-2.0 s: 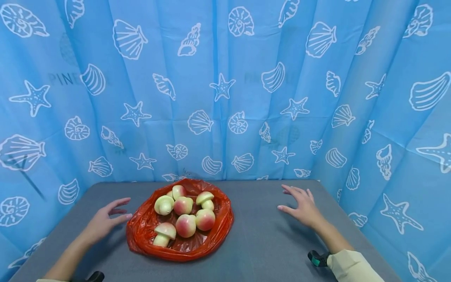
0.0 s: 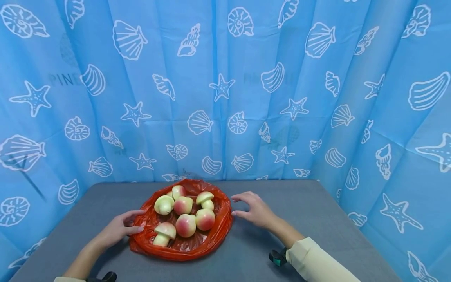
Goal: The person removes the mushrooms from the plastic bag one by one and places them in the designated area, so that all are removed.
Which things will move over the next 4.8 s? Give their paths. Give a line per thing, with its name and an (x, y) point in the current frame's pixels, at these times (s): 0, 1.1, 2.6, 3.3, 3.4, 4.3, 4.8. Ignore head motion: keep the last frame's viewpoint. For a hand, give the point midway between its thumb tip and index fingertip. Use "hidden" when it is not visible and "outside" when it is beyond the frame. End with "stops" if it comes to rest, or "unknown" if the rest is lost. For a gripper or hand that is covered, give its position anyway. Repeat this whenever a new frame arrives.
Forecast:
pink-capped toy mushroom: (204, 219) (204, 219) (207, 218) (225, 205) (229, 202) (245, 195) (241, 195)
right hand: (235, 206) (207, 212) (208, 217) (229, 204) (232, 202) (247, 194) (244, 192)

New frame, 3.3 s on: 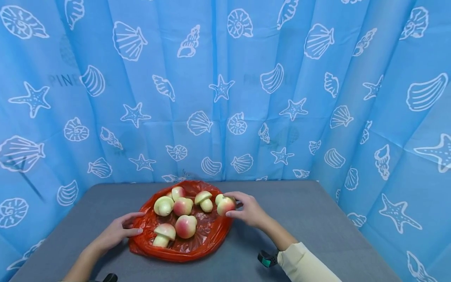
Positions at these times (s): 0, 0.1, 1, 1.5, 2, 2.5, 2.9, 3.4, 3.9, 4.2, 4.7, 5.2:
pink-capped toy mushroom: (225, 205) (229, 203) (244, 196) (241, 195) (241, 193) (240, 190) (239, 191) (235, 194) (236, 194) (235, 193) (233, 189) (233, 190)
right hand: (228, 204) (232, 202) (246, 195) (243, 192) (246, 191) (248, 188) (248, 187) (248, 186) (241, 187) (237, 189) (238, 189) (241, 189)

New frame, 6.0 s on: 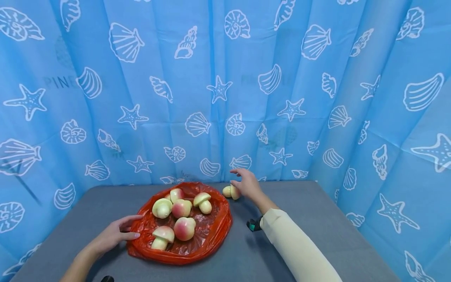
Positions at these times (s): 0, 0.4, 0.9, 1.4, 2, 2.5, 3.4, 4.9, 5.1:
pink-capped toy mushroom: (203, 203) (203, 203) (203, 203) (203, 203) (202, 203) (202, 206) (208, 207) (247, 192) (249, 193)
right hand: (234, 177) (226, 171) (215, 170) (202, 183) (199, 198) (202, 204) (209, 204) (248, 188) (251, 189)

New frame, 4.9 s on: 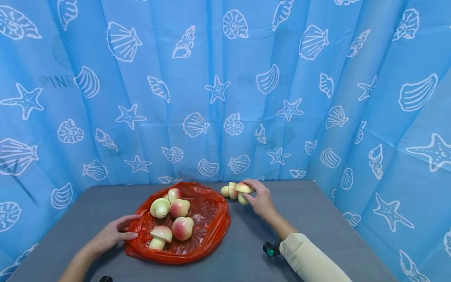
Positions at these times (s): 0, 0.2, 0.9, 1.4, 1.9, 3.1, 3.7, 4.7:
right hand: (246, 188) (249, 189) (252, 187) (250, 185) (250, 184) (239, 184) (218, 189) (183, 218)

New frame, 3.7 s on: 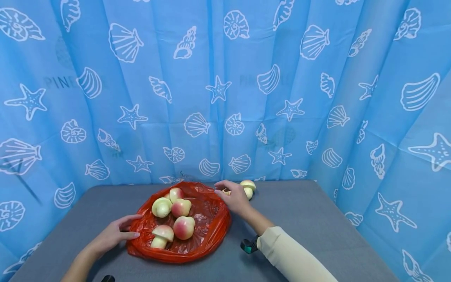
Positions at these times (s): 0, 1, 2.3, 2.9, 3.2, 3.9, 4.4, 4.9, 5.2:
pink-capped toy mushroom: (184, 227) (184, 227) (193, 219) (210, 206) (225, 196) (255, 196) (265, 196) (267, 190) (267, 188)
right hand: (219, 189) (184, 217) (195, 218) (212, 203) (227, 193) (257, 193) (268, 193) (271, 187) (271, 184)

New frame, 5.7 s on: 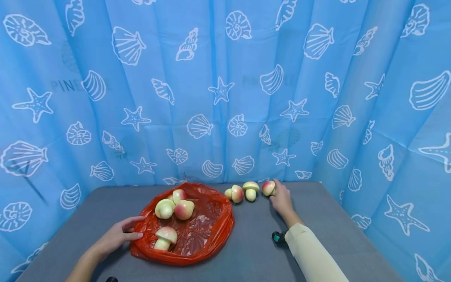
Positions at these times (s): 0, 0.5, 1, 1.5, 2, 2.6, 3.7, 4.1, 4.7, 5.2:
right hand: (277, 189) (278, 188) (276, 188) (278, 185) (265, 179) (235, 176) (200, 194) (193, 202) (191, 210) (192, 209)

